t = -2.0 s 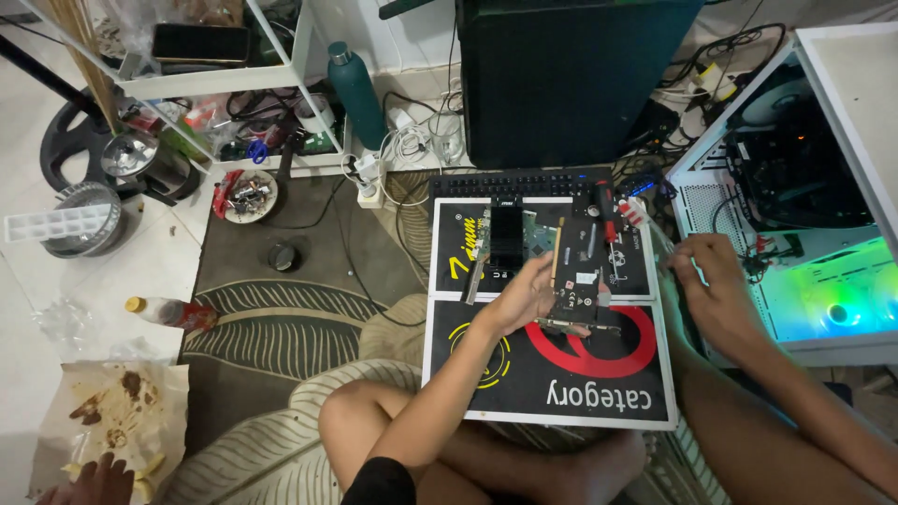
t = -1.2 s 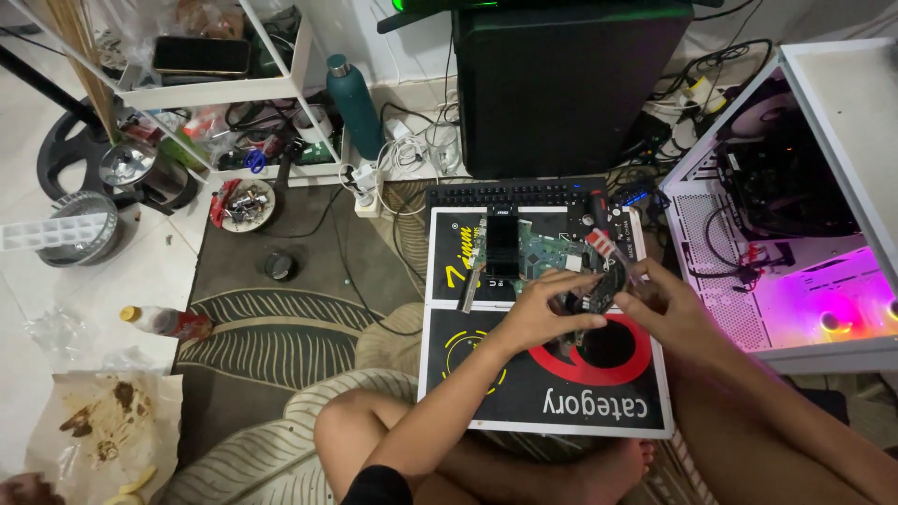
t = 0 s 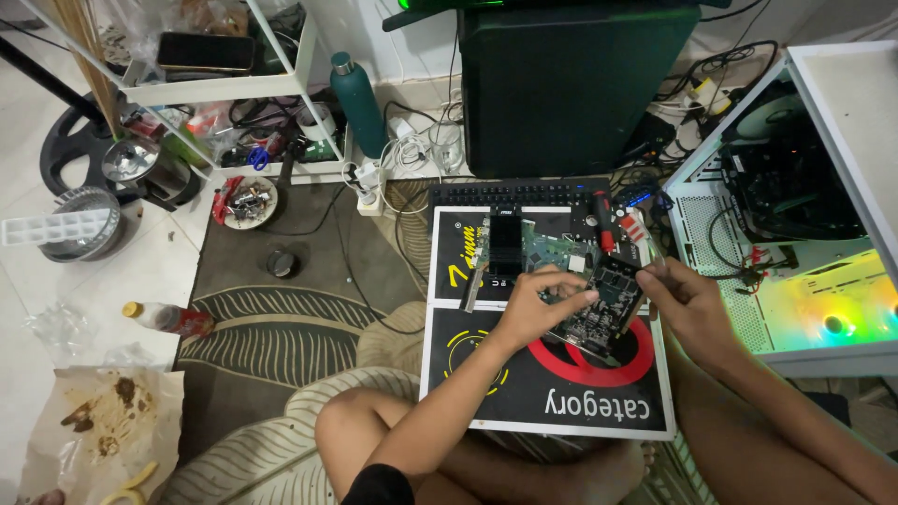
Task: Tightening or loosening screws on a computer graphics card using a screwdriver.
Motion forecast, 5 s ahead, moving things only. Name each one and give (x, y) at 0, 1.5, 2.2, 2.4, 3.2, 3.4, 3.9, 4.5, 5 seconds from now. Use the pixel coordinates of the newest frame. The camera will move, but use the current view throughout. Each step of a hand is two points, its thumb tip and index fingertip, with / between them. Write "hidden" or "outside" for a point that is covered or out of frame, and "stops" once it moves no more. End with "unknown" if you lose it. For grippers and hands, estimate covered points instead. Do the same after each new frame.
black graphics card: (602, 309) (601, 313) (603, 313) (604, 315) (581, 292) stops
toothbrush with red and white bristles: (647, 247) (648, 246) (648, 246) (650, 247) (615, 306) (613, 319) (611, 318) (620, 270) (615, 290)
left hand: (594, 298)/(586, 288) (591, 308)/(588, 298) (589, 309)/(587, 296) (591, 314)/(595, 304) (578, 337)/(594, 267) (575, 338)/(593, 269) (576, 339)/(597, 279) stops
right hand: (645, 277)/(640, 278) (645, 282)/(641, 289) (646, 283)/(639, 290) (645, 286)/(635, 289) (654, 317)/(641, 310) (639, 327)/(629, 327) (643, 331)/(639, 329) (651, 296)/(652, 292) (643, 302)/(644, 304)

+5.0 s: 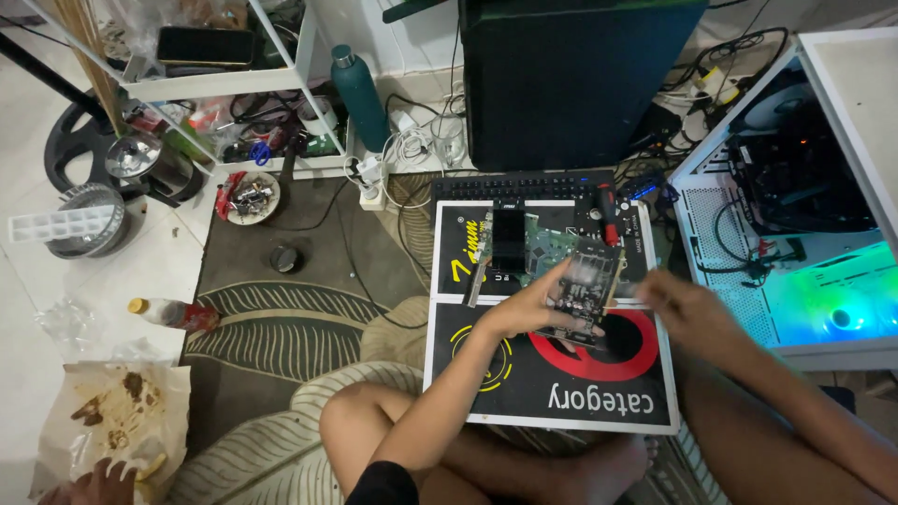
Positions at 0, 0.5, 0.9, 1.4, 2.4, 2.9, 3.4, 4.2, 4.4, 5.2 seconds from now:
toothbrush with red and white bristles: (617, 285) (620, 294) (636, 266) (627, 270) (609, 296) (620, 290) (619, 272) (620, 264) (620, 264) (612, 280)
left hand: (575, 329)/(598, 273) (573, 326)/(594, 257) (578, 327)/(593, 257) (581, 322)/(589, 249) (577, 330)/(598, 273) stops
right hand: (646, 297)/(647, 299) (652, 309)/(644, 308) (667, 288)/(661, 272) (657, 291)/(652, 273) (648, 306)/(637, 298) (649, 304)/(641, 286) (670, 304)/(625, 266) (659, 300)/(627, 264) (658, 295)/(628, 265) (658, 310)/(620, 277)

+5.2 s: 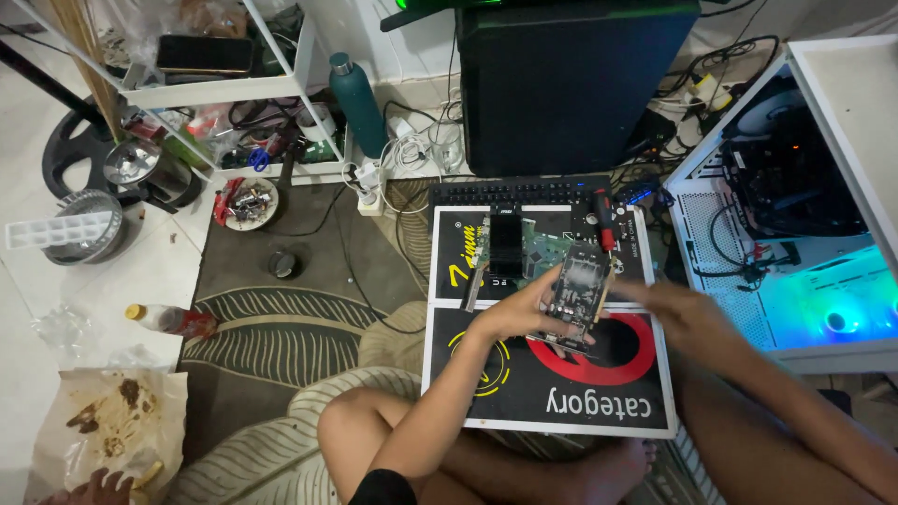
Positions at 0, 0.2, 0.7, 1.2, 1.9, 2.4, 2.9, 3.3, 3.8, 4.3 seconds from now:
toothbrush with red and white bristles: (610, 285) (620, 263) (620, 282) (620, 290) (611, 303) (597, 316) (600, 307) (617, 291) stops
left hand: (569, 336)/(594, 273) (572, 338)/(597, 276) (577, 324)/(589, 268) (573, 327)/(590, 269) (575, 332)/(590, 262) (579, 336)/(604, 279) (581, 335)/(603, 267) (581, 313)/(596, 266) (561, 275)/(575, 269) (565, 285)/(567, 267)
right hand: (657, 315)/(618, 282) (663, 298)/(629, 264) (655, 306)/(640, 292) (654, 305)/(638, 290) (642, 318)/(629, 316) (629, 329)/(619, 328) (634, 317)/(620, 319) (648, 309)/(639, 307) stops

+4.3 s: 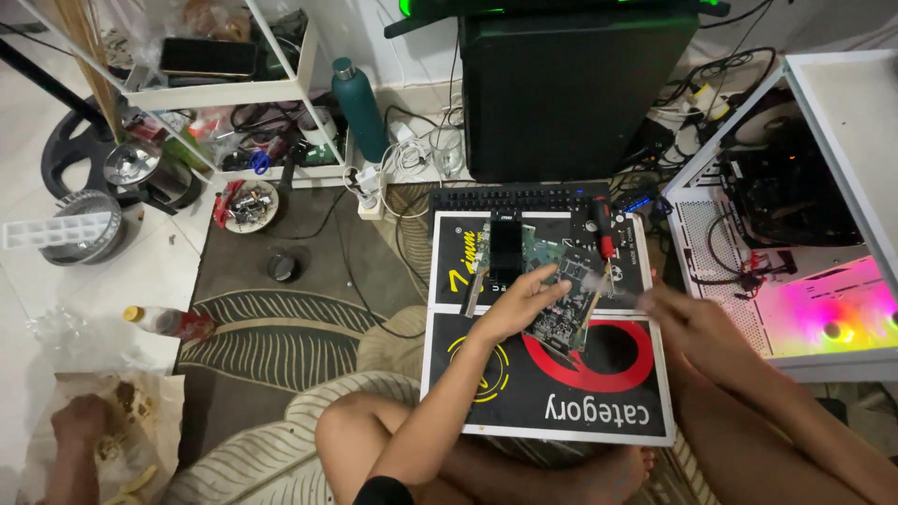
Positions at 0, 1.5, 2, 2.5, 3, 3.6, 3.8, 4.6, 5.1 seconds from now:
toothbrush with red and white bristles: (620, 293) (605, 314) (601, 308) (609, 305) (608, 319) (625, 295) (607, 321) (612, 309) (604, 324)
left hand: (563, 288)/(565, 270) (573, 319)/(583, 282) (577, 321)/(586, 297) (574, 306)/(581, 269) (571, 294)/(578, 263) (566, 287)/(574, 257) (568, 291)/(576, 261) (567, 290)/(575, 256) (569, 291)/(577, 264)
right hand: (652, 312)/(639, 307) (637, 329)/(641, 326) (640, 324)/(638, 318) (638, 317)/(634, 316) (630, 322)/(633, 316) (650, 302)/(649, 298) (627, 325)/(631, 323) (635, 323)/(633, 314) (622, 326)/(628, 325)

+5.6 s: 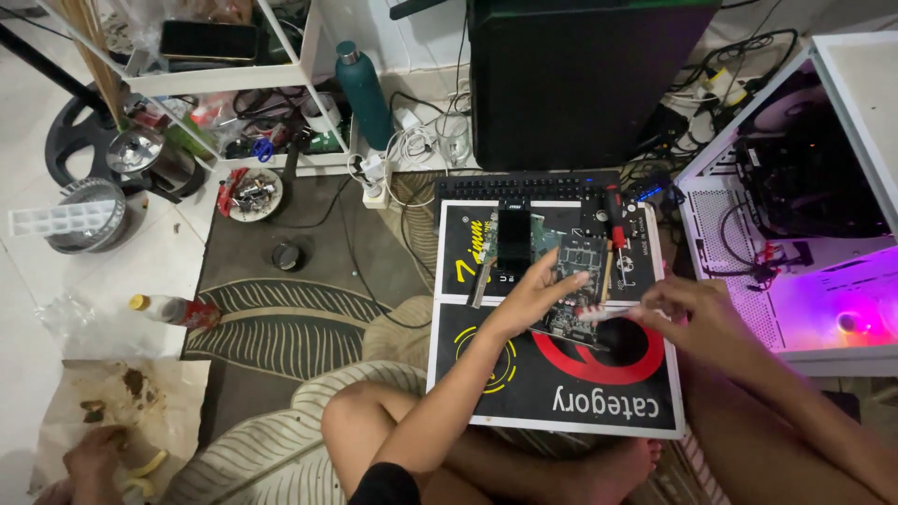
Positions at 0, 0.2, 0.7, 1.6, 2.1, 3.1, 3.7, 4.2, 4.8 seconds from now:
black graphics card: (577, 289) (576, 288) (574, 285) (572, 287) (572, 287) (611, 300) (605, 293) (615, 290) (588, 273)
toothbrush with red and white bristles: (617, 313) (639, 289) (640, 271) (629, 276) (625, 291) (655, 248) (678, 237) (670, 239) (631, 297)
left hand: (583, 282)/(591, 250) (582, 279)/(589, 246) (582, 276)/(591, 248) (583, 276)/(591, 248) (580, 272)/(590, 247) (595, 305)/(626, 297) (592, 305)/(626, 311) (607, 307)/(618, 295) (587, 295)/(572, 300)
right hand: (637, 315)/(643, 309) (670, 298)/(667, 298) (667, 285)/(665, 283) (651, 285)/(648, 284) (647, 298)/(644, 293) (661, 284)/(638, 298) (651, 297)/(668, 292) (650, 303)/(674, 301) (655, 303)/(638, 298)

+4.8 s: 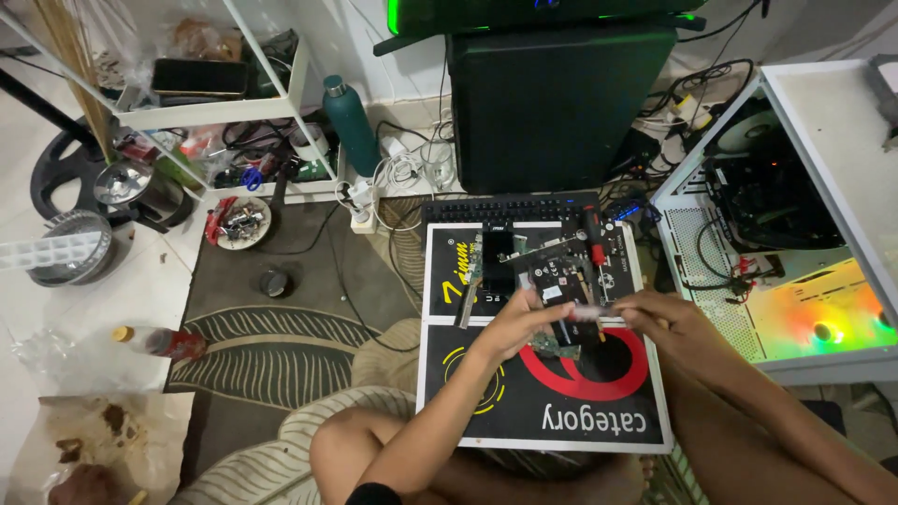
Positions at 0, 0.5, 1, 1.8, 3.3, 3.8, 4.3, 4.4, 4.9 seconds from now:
black graphics card: (564, 290) (556, 286) (561, 296) (565, 301) (550, 285) (549, 284) (557, 292) (562, 295) (570, 309)
toothbrush with red and white bristles: (606, 311) (613, 302) (625, 290) (608, 318) (609, 325) (609, 321) (615, 307) stops
left hand: (564, 312)/(551, 318) (562, 303)/(566, 290) (566, 314)/(567, 302) (571, 322)/(553, 321) (557, 302)/(558, 284) (556, 300)/(558, 285) (568, 313)/(569, 301) (572, 319)/(542, 320) (579, 332)/(573, 332)
right hand: (628, 317)/(613, 312) (629, 304)/(625, 314) (643, 293)/(639, 298) (624, 317)/(620, 324) (627, 325)/(624, 326) (636, 322)/(628, 321) (638, 308)/(629, 309) (631, 308)/(627, 309) (627, 313)/(626, 309)

